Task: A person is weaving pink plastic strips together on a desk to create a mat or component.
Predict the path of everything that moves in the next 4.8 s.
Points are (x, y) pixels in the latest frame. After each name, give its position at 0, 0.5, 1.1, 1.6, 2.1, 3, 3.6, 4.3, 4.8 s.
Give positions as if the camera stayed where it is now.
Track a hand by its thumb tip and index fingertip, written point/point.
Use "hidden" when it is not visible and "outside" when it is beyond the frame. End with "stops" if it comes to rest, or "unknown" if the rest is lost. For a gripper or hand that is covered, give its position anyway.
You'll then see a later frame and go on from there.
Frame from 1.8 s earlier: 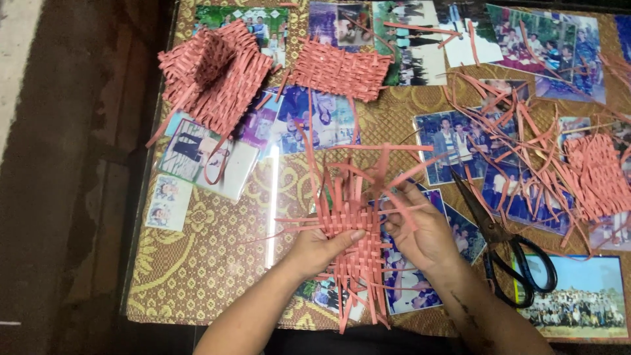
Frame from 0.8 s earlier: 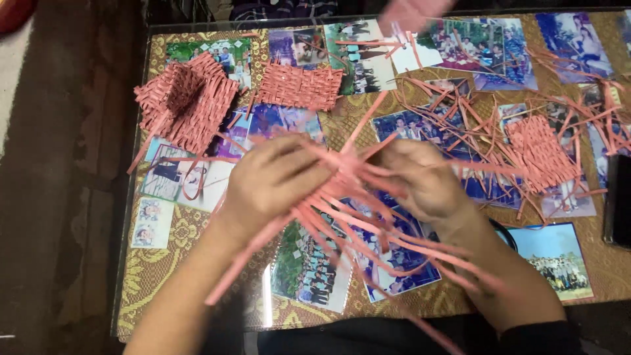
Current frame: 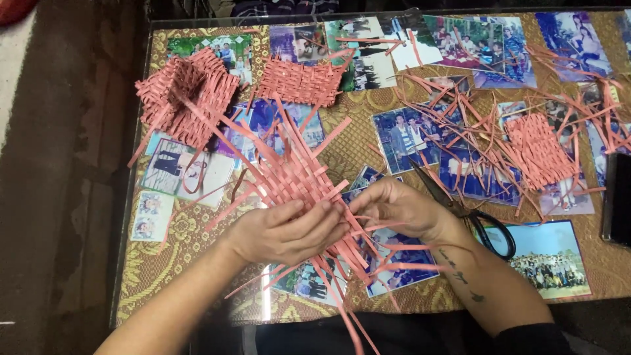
unfinished pink woven mat with long loose strip ends: (306, 197) (309, 204) (317, 229) (317, 223) (327, 219) (327, 216) (325, 219) (325, 221) (320, 222)
left hand: (332, 218)/(353, 224) (325, 225)/(344, 223) (295, 246)/(301, 208) (299, 249)/(302, 244) (313, 246)/(319, 238) (318, 245)/(321, 239) (344, 285)/(349, 264) (344, 279)/(354, 251) (348, 280)/(353, 250)
right hand: (366, 213)/(345, 211) (359, 216)/(346, 209) (348, 245)/(342, 249) (363, 228)/(351, 232) (343, 245)/(337, 245) (343, 240)/(339, 238) (343, 240)/(340, 235) (372, 243)/(367, 223) (353, 248)/(347, 241)

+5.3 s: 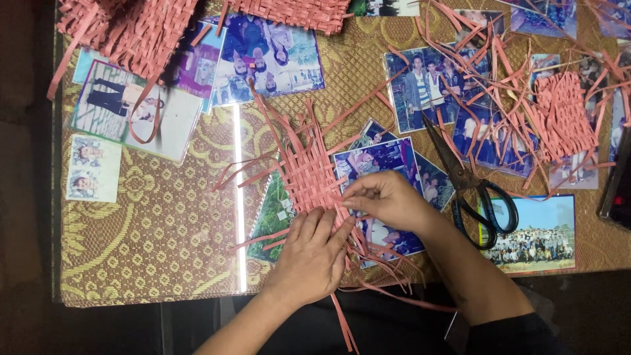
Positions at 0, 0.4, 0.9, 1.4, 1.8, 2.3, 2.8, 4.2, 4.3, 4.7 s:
unfinished pink woven mat with long loose strip ends: (313, 185) (312, 184) (314, 183) (316, 182) (315, 181) (332, 137) (344, 140) (336, 141) stops
left hand: (343, 252)/(350, 217) (346, 250)/(349, 217) (349, 249)/(352, 218) (309, 266)/(307, 254) (304, 229)/(324, 227) (353, 174)/(349, 162) (359, 177)/(360, 167) (359, 177)/(354, 163) (357, 182)/(352, 168) (359, 183)/(353, 168)
right hand: (344, 205)/(340, 201) (345, 207)/(344, 212) (346, 206)/(349, 212) (362, 188)/(358, 190) (365, 205)/(362, 207) (380, 164)/(381, 168) (378, 173)/(382, 176) (366, 172)/(366, 172) stops

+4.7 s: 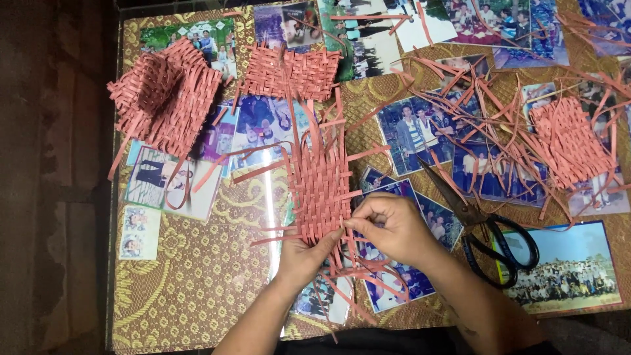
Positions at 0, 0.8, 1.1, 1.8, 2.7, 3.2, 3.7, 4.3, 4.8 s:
unfinished pink woven mat with long loose strip ends: (321, 197) (320, 200) (316, 195) (331, 200) (333, 199) (338, 194) (329, 189) stops
left hand: (345, 233)/(340, 219) (345, 235)/(344, 220) (345, 231)/(343, 212) (351, 240)/(349, 224) (351, 229)/(347, 218) (351, 229)/(349, 217) (344, 216)/(344, 216) (340, 222)/(338, 215) (342, 228)/(341, 217)
right hand: (350, 222)/(352, 225) (345, 224)/(350, 226) (359, 234)/(349, 220) (361, 236)/(361, 235) (345, 218)/(350, 224) (352, 222)/(375, 230) (353, 215)/(348, 216) (363, 217)/(360, 214) (361, 219)/(362, 219)

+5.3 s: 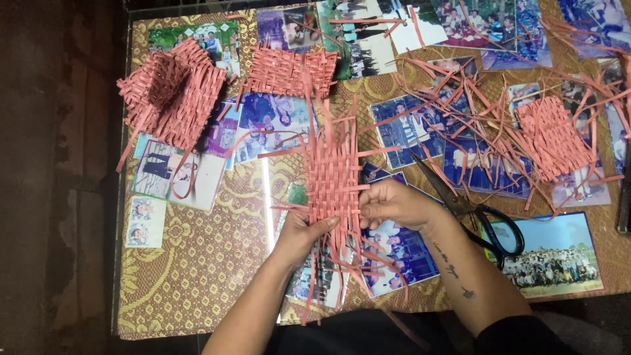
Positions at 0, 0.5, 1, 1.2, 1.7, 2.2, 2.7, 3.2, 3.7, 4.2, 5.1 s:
left hand: (340, 217)/(339, 205) (339, 216)/(337, 204) (344, 219)/(343, 209) (345, 218)/(345, 210) (344, 214)/(343, 210) (343, 204)/(339, 213) (347, 207)/(342, 215) (343, 203)/(338, 207) (343, 205)/(339, 203) (341, 211)/(338, 212) (334, 211)/(334, 205)
right hand: (360, 212)/(354, 210) (357, 215)/(358, 210) (342, 212)/(345, 207) (342, 209)/(345, 210) (347, 210)/(362, 218) (361, 214)/(356, 207) (358, 211)/(358, 208) (354, 207)/(353, 207) (350, 200)/(350, 200) (356, 218)/(346, 206) (352, 217)/(354, 216)

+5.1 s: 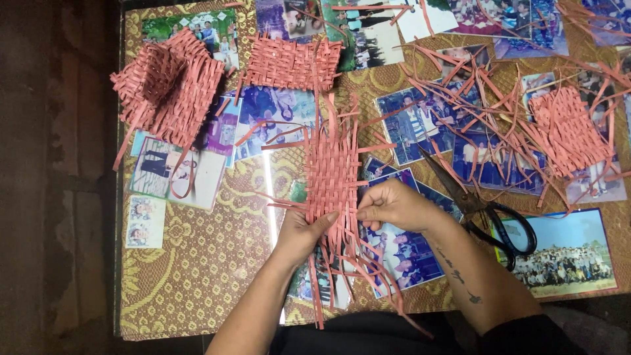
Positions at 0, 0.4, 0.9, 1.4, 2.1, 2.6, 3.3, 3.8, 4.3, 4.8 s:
unfinished pink woven mat with long loose strip ends: (331, 179) (332, 174) (320, 175) (318, 190) (311, 197) (307, 201) (305, 198) (294, 174) (321, 173) (319, 173)
left hand: (339, 212)/(339, 205) (345, 209)/(341, 195) (337, 202)/(331, 191) (294, 225)/(279, 226) (344, 261)/(336, 226) (339, 274)/(333, 235) (317, 268)/(310, 236) (315, 207)/(311, 197) (337, 200)/(334, 194) (340, 205)/(337, 194)
right hand: (357, 216)/(359, 216) (355, 211)/(357, 209) (348, 198)/(354, 193) (350, 213)/(344, 208) (346, 220)/(336, 219) (343, 221)/(334, 220) (339, 221)/(332, 216) (337, 199)/(332, 197) (354, 196)/(351, 195) (350, 196)/(350, 197)

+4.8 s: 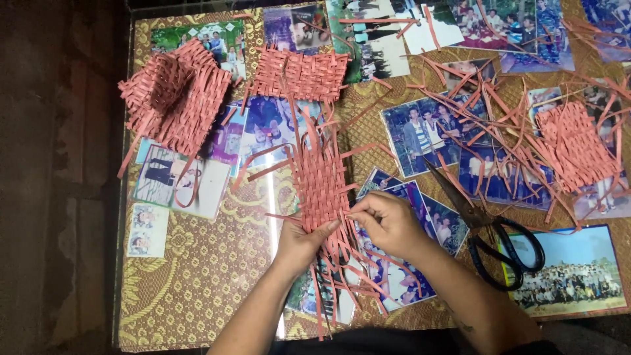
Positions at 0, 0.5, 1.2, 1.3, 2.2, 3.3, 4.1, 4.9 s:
left hand: (341, 222)/(338, 210) (338, 221)/(333, 207) (338, 224)/(334, 212) (339, 225)/(335, 213) (343, 223)/(334, 206) (346, 229)/(340, 217) (336, 216)/(335, 224) (335, 222)/(332, 225)
right hand: (351, 212)/(352, 213) (354, 219)/(353, 216) (354, 218)/(352, 212) (354, 217)/(352, 212) (345, 224)/(342, 210) (346, 222)/(345, 220) (351, 213)/(349, 212) (350, 216)/(349, 216)

